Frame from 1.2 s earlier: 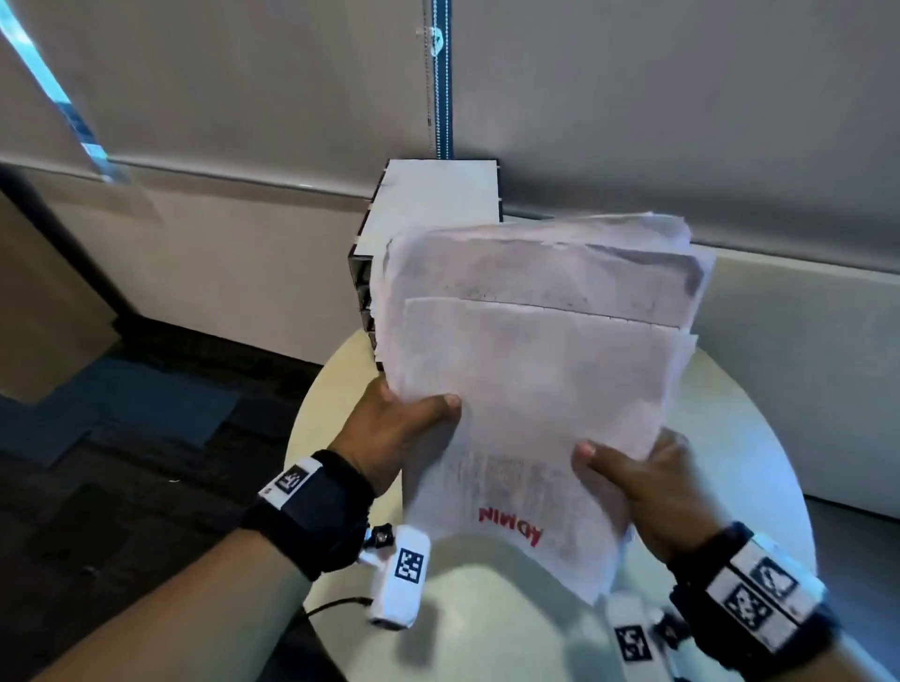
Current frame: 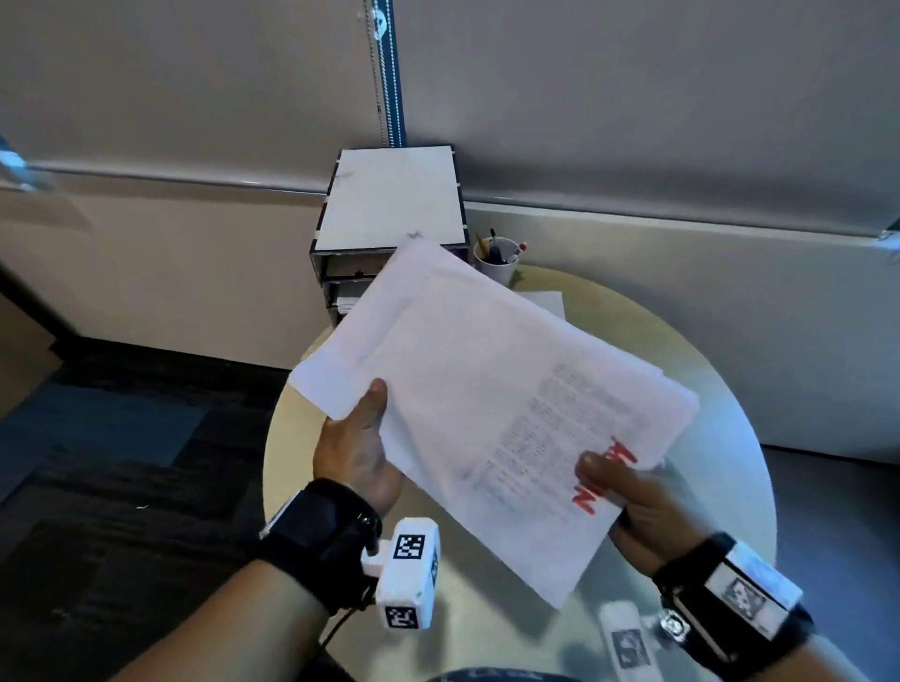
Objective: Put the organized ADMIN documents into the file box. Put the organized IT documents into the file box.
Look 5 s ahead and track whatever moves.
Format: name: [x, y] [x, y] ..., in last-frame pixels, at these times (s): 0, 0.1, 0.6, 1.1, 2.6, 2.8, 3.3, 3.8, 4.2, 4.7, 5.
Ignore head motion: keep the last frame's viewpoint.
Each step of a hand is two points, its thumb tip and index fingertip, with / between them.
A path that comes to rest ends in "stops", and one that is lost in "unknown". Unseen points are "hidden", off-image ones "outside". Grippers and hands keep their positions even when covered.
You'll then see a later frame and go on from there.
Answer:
paper stack labeled ADMIN: [495, 401] [499, 403] [531, 459] [522, 533] [504, 484] [436, 444] [416, 400] [405, 352] [392, 324] stops
paper stack labeled IT: [546, 304] [546, 304] [546, 304] [546, 304] [546, 304] [546, 304] [546, 304] [546, 304] [546, 304] [546, 304] [470, 288]
left hand: [388, 388]/[390, 373] [386, 399]/[385, 382] [422, 470]/[411, 437] [436, 500]/[430, 493] [450, 452]/[444, 443] [383, 429]/[386, 421] [354, 376]/[362, 374] [364, 389]/[373, 384] [357, 339]/[362, 338] [358, 356]/[367, 346] [448, 397]/[438, 403]
right hand: [576, 468]/[573, 426] [597, 454]/[594, 414] [650, 487]/[642, 453] [643, 536]/[634, 526] [554, 511]/[550, 491] [521, 516]/[506, 492] [468, 444]/[471, 437] [451, 396]/[446, 386] [452, 357]/[459, 359] [549, 401]/[582, 403] [533, 395]/[568, 404]

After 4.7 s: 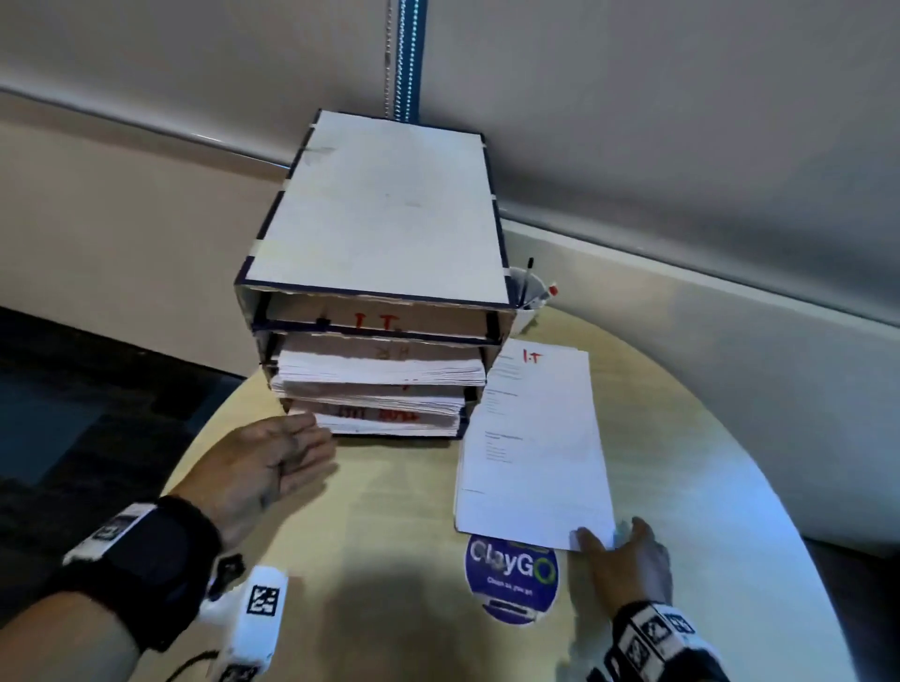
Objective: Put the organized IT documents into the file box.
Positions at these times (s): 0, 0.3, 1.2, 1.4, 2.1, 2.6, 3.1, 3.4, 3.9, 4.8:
paper stack labeled IT: [534, 443] [536, 438] hidden hidden hidden outside outside outside outside outside
left hand: [305, 446]/[323, 428] [439, 521]/[420, 513] unknown
right hand: [579, 530]/[621, 533] [555, 512]/[598, 527] unknown

